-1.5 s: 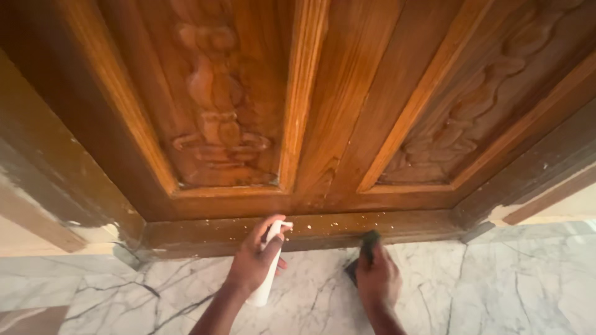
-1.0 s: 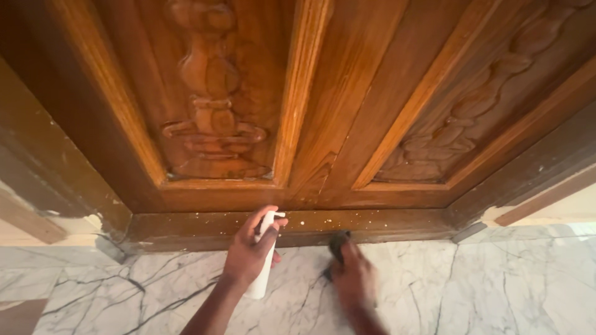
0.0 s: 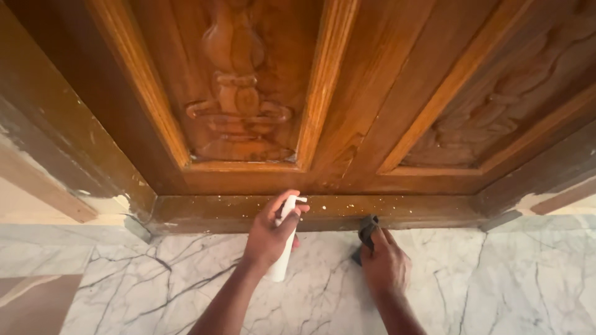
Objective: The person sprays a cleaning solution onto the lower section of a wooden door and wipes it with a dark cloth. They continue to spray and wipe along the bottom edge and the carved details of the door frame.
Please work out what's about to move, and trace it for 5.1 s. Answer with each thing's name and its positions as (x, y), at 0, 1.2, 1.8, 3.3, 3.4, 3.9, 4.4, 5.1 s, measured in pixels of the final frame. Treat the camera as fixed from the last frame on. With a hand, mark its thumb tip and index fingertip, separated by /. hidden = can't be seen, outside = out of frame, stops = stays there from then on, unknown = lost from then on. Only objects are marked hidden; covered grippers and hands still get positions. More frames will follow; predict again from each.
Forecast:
dark cloth: (367, 239) (357, 239) (371, 238) (375, 235) (378, 237) (389, 238) (372, 233) (384, 236)
right hand: (366, 249)/(369, 235) (358, 247)/(361, 229) (372, 238)/(380, 220) (377, 230)/(385, 217) (380, 234)/(384, 227) (395, 234)/(397, 223) (370, 235)/(377, 215) (389, 227)/(390, 220)

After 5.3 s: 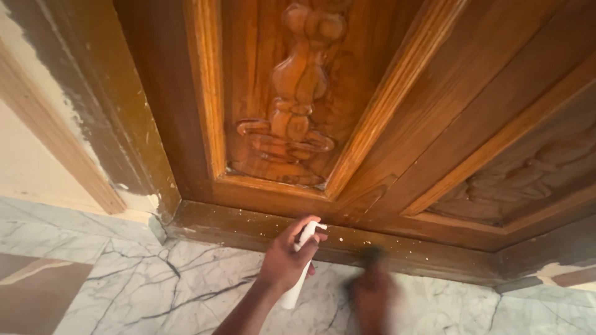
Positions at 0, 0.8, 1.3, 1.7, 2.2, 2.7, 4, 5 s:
white spray bottle: (300, 265) (298, 264) (298, 263) (298, 262) (298, 263) (299, 260) (297, 261) (331, 286)
dark cloth: (363, 273) (361, 277) (375, 278) (381, 282) (371, 282) (372, 280) (374, 279) (400, 287)
left hand: (317, 239)/(316, 219) (315, 237)/(315, 217) (313, 236)/(314, 215) (314, 236)/(315, 216) (314, 236)/(313, 217) (314, 234)/(314, 214) (311, 236)/(311, 216) (360, 262)/(360, 228)
right hand: (367, 270)/(373, 254) (361, 276)/(370, 266) (378, 268)/(383, 263) (385, 264)/(388, 263) (378, 269)/(382, 260) (383, 263)/(387, 265) (395, 260)/(402, 258) (419, 272)/(408, 258)

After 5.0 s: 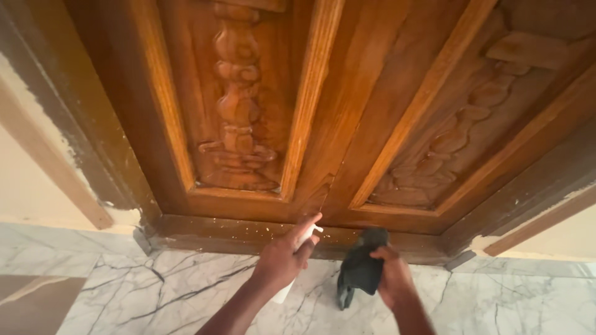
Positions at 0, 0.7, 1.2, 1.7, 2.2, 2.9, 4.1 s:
white spray bottle: (293, 264) (288, 263) (290, 257) (280, 259) (278, 258) stops
dark cloth: (361, 266) (423, 269) (384, 272) (378, 271) (369, 275) (366, 271) (352, 269)
left hand: (315, 242)/(317, 215) (307, 240)/(310, 216) (308, 242)/(305, 219) (299, 237)/(299, 219) (296, 236)/(294, 218) (295, 237)/(293, 217) (293, 232)/(291, 215)
right hand: (376, 251)/(367, 241) (430, 239)/(443, 242) (351, 256)/(358, 246) (360, 257)/(362, 246) (350, 258)/(353, 248) (349, 251)/(347, 245) (333, 255)/(332, 249)

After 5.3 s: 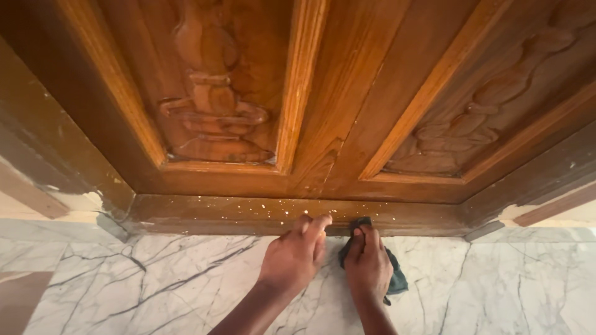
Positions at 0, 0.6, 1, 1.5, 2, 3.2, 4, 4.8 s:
white spray bottle: hidden (306, 248) (300, 240) (133, 289) (219, 247) (182, 242) (136, 242) (142, 250)
dark cloth: (377, 259) (379, 260) (381, 263) (380, 262) (379, 267) (334, 261) (269, 251) (260, 245)
left hand: (321, 241)/(323, 220) (325, 238)/(327, 219) (314, 228)/(318, 208) (174, 268)/(179, 223) (238, 241)/(242, 200) (196, 220)/(178, 189) (158, 249)/(153, 187) (161, 256)/(158, 201)
right hand: (360, 232)/(361, 229) (359, 232)/(361, 229) (359, 233)/(364, 231) (350, 228)/(359, 224) (354, 235)/(363, 228) (310, 236)/(301, 229) (239, 239)/(236, 228) (232, 233)/(228, 223)

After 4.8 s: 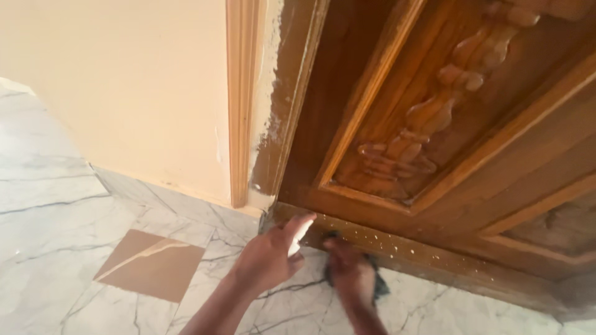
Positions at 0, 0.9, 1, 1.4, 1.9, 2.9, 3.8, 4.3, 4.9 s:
white spray bottle: (290, 248) (288, 251) (286, 252) (282, 248) (275, 249) (274, 245) (277, 247) stops
dark cloth: (359, 268) (375, 280) (346, 269) (366, 275) (355, 267) (329, 261) (321, 258) (335, 263) (349, 262)
left hand: (302, 256)/(309, 212) (295, 251)/(304, 220) (297, 251)/(305, 219) (291, 246)/(297, 215) (284, 247)/(290, 220) (282, 243)/(287, 213) (286, 244)/(291, 214) (285, 244)/(290, 212) (288, 247)/(296, 221)
right hand: (336, 250)/(333, 241) (361, 260)/(357, 251) (326, 253)/(323, 244) (359, 257)/(358, 250) (346, 248)/(346, 242) (307, 237)/(308, 231) (311, 241)/(310, 233) (326, 243)/(322, 233) (356, 239)/(355, 233)

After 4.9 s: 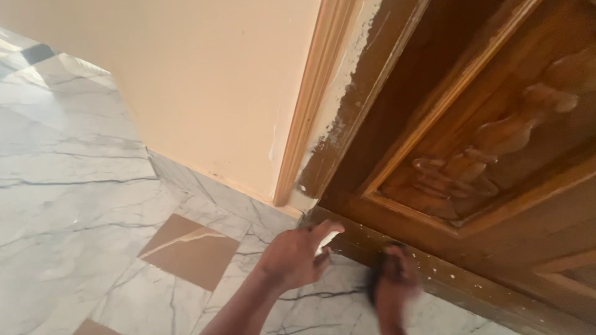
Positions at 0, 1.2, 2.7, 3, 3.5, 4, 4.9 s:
white spray bottle: (316, 252) (322, 252) (339, 260) (340, 261) (345, 258) (307, 230) (296, 231)
dark cloth: (382, 276) (390, 279) (390, 282) (391, 283) (392, 279) (377, 274) (331, 261)
left hand: (326, 252)/(337, 227) (333, 254)/(339, 226) (351, 267)/(356, 237) (355, 269)/(362, 238) (358, 263)/(364, 231) (322, 233)/(328, 195) (308, 233)/(312, 204)
right hand: (392, 254)/(392, 247) (403, 261)/(408, 257) (403, 262)/(408, 258) (403, 261)/(409, 258) (404, 261)/(409, 258) (377, 259)/(377, 252) (328, 238)/(330, 234)

